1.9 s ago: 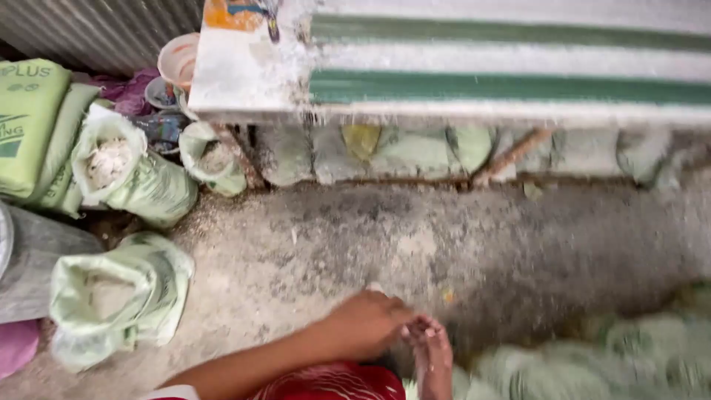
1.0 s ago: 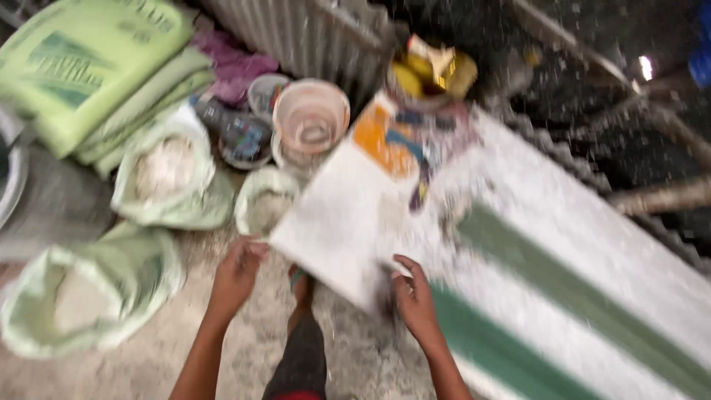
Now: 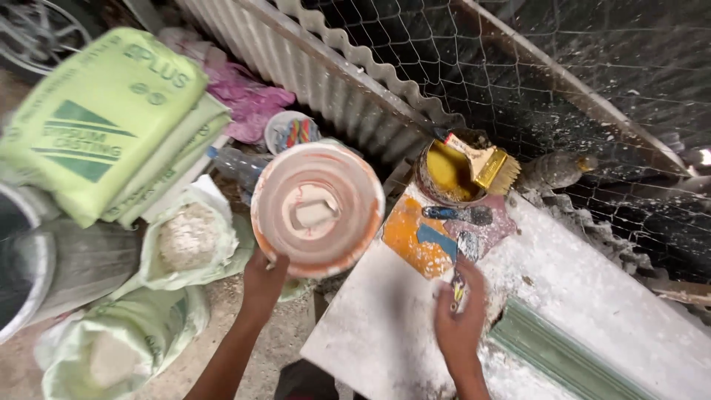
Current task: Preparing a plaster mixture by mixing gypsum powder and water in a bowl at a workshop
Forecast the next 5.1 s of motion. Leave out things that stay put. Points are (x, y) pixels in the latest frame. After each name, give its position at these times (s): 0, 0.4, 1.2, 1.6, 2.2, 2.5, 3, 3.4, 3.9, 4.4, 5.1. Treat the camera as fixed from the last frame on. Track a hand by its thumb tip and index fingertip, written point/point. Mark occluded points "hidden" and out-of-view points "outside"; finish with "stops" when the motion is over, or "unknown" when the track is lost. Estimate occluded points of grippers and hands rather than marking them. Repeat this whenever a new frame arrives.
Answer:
orange plastic bucket: (318, 209) (385, 305) (387, 320) stops
small white plastic scoop: (314, 213) (368, 276) (373, 287) (372, 286) (370, 283) (376, 272) (375, 275) (350, 263) (348, 267) (361, 269) (383, 272)
putty knife with purple and yellow handle: (459, 282) (461, 283) (466, 284) (466, 284) (466, 284) (466, 284) (466, 284) (466, 284) (478, 277) (496, 266) (330, 334)
left hand: (285, 253)/(280, 234) (331, 344)/(333, 330) (383, 311)/(371, 308) (393, 320)/(387, 284) (398, 307)/(373, 281) (411, 329)/(374, 288) (406, 323)/(378, 285) (493, 342)/(474, 294) (457, 285)/(445, 273) (464, 284)/(481, 254) (348, 385)/(336, 346)
right hand: (448, 285)/(455, 264) (372, 321)/(381, 288) (402, 300)/(406, 292) (410, 307)/(400, 286) (393, 292)/(387, 287) (415, 294)/(405, 287) (387, 342)/(395, 279) (367, 311)/(390, 273) (352, 311)/(367, 275) (397, 301)/(416, 264) (391, 306)/(401, 274)

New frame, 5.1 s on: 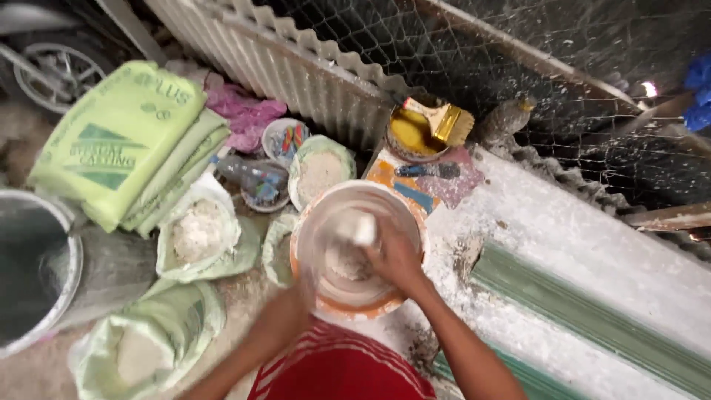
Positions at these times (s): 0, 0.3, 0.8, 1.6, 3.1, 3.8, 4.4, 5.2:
orange plastic bucket: (358, 249) (358, 249) (358, 249) (358, 251) (372, 277) stops
small white plastic scoop: (361, 229) (355, 233) (435, 187) (435, 202) (435, 209) stops
putty knife with purple and yellow handle: (310, 272) (307, 252) (331, 166) hidden hidden hidden hidden hidden
left hand: (326, 308)/(317, 282) (312, 263)/(314, 249) (323, 175)/(322, 169) (346, 198)/(352, 198) (355, 233)/(346, 217) (368, 232)/(368, 201) (328, 207)/(320, 191) (311, 255)/(315, 236)
right hand: (359, 242)/(368, 218) (370, 225)/(386, 197) (458, 184)/(440, 193) (461, 207)/(444, 216) (411, 249)/(427, 225) (415, 258)/(424, 229) (413, 297)/(438, 270) (421, 249)/(430, 240)

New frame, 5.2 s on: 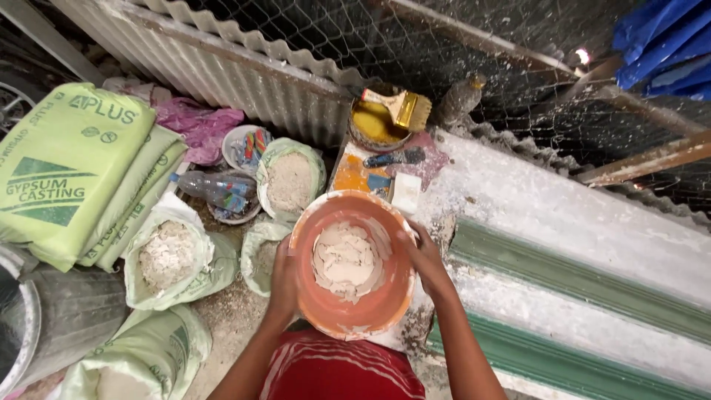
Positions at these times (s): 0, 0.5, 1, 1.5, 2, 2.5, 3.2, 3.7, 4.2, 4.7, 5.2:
orange plastic bucket: (351, 263) (371, 267) (378, 268) (340, 272) (339, 268) (325, 265) (318, 261) (313, 254) (312, 259) (308, 256) (306, 252)
putty knife with purple and yellow handle: hidden hidden (271, 227) (342, 253) hidden hidden (279, 229) (283, 233) (291, 235) (298, 236) (306, 238)
left hand: (290, 256)/(292, 236) (332, 223)/(324, 202) (288, 251)/(279, 230) (379, 256)/(370, 242) (307, 242)/(306, 244) (291, 268)/(293, 276) (275, 234)/(272, 228) (258, 251)/(256, 262) (304, 243)/(303, 251) (312, 223)/(311, 229) (293, 246)/(281, 246)
right hand: (397, 231)/(405, 222) (412, 290)/(438, 261) (424, 260)/(417, 222) (339, 250)/(318, 235) (339, 239)/(317, 219) (311, 229)/(299, 209) (302, 215)/(294, 200) (316, 207)/(308, 193) (299, 214)/(294, 200) (294, 207)/(288, 198) (297, 207)/(292, 195)

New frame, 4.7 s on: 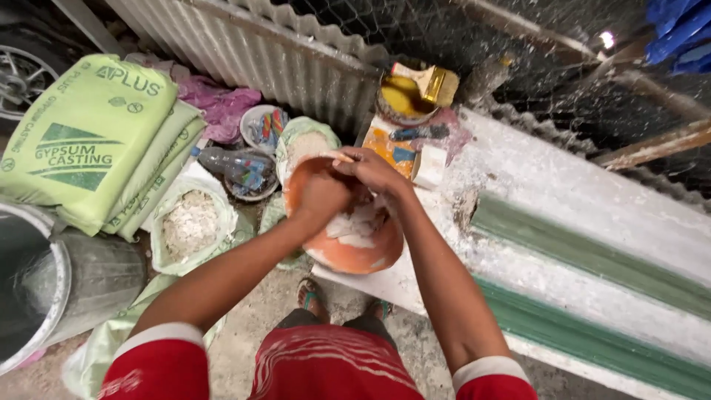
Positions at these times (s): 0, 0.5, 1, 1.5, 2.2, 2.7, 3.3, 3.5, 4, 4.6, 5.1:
orange plastic bucket: (344, 214) (343, 211) (346, 217) (345, 214) (359, 207) (359, 216) (366, 220) (374, 222) (378, 211) (378, 222) (357, 217)
putty knife with purple and yellow handle: (326, 204) (333, 205) (318, 182) (340, 223) (351, 275) (374, 232) (379, 231) (370, 216) (392, 231) (384, 235) (355, 212)
left hand: (341, 191)/(339, 197) (321, 212)/(309, 212) (293, 188)/(298, 179) (331, 257)/(332, 256) (350, 325)/(340, 317) (359, 269)/(358, 268) (388, 222)/(391, 241) (379, 195)/(381, 210) (418, 228)/(411, 244) (390, 223)/(390, 242) (346, 232)/(340, 242)
right hand: (334, 166)/(326, 158) (337, 166)/(331, 156) (334, 172)/(328, 161) (345, 171)/(339, 156) (390, 173)/(386, 158) (391, 184)/(390, 171) (396, 197)/(396, 180) (407, 198)/(406, 181) (422, 196)/(419, 179) (416, 204)/(413, 185) (375, 188)/(369, 168)

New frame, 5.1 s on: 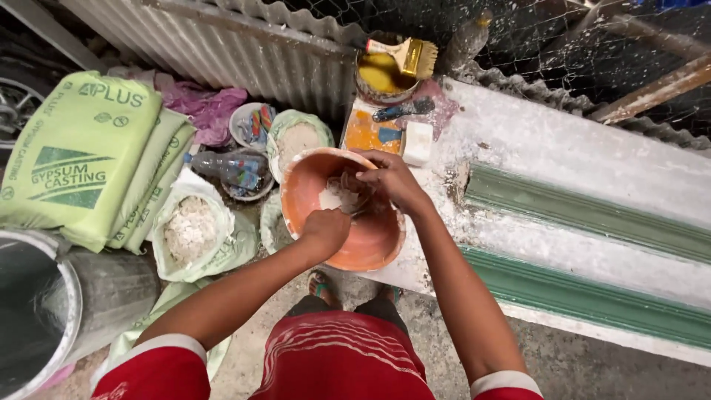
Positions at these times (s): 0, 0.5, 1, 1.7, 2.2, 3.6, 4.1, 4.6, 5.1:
orange plastic bucket: (343, 209) (342, 209) (370, 203) (342, 240) (269, 269) (275, 204) (321, 194) (393, 203) (493, 235)
putty knife with purple and yellow handle: (349, 203) (331, 190) (324, 184) (354, 198) (372, 206) (372, 206) (371, 202) (371, 198) (370, 194)
left hand: (340, 225)/(336, 235) (340, 196)/(326, 206) (307, 204)/(315, 210) (299, 244)/(312, 235) (219, 277)/(229, 270) (324, 203)/(303, 162) (256, 218)/(284, 208) (344, 230)/(333, 217) (366, 217)/(355, 202)
right hand: (358, 178)/(351, 158) (357, 176)/(353, 157) (409, 178)/(412, 158) (382, 263)/(394, 224) (309, 276)/(298, 281) (343, 177)/(335, 194) (410, 173)/(405, 117) (448, 204)/(439, 199) (554, 247)/(550, 242)

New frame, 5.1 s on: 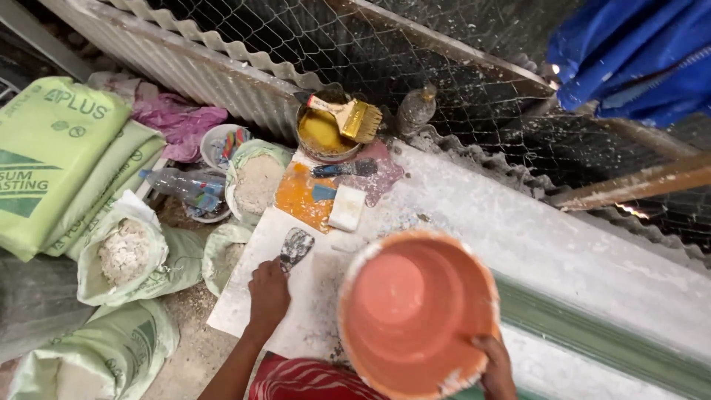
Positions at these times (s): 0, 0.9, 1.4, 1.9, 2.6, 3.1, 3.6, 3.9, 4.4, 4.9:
orange plastic bucket: (418, 314) (307, 293) (297, 288) (298, 291) (245, 266) (241, 272) (254, 289) (239, 279) (242, 294) (246, 276)
putty knife with purple and yellow handle: (289, 254) (321, 193) stops
wide paintbrush: (349, 118) (343, 122) (322, 118) (290, 109) (268, 231) (257, 289) (268, 294) (260, 291) (252, 298) (229, 288)
left hand: (285, 277)/(278, 258) (332, 115)/(326, 128) (329, 122)/(325, 125) (288, 106)/(286, 95) (282, 257)/(279, 245) (272, 285)/(273, 279) (271, 297)/(268, 302) (291, 298)/(294, 301) (256, 319)/(249, 316) (245, 291)/(249, 281)
right hand: (476, 341)/(475, 333) (360, 290)/(371, 264) (351, 286)/(358, 262) (353, 273)/(376, 261) (284, 316)/(289, 264) (276, 325)/(286, 282) (274, 333)/(307, 281) (265, 342)/(293, 290) (264, 360)/(313, 301) (261, 340)/(297, 299)

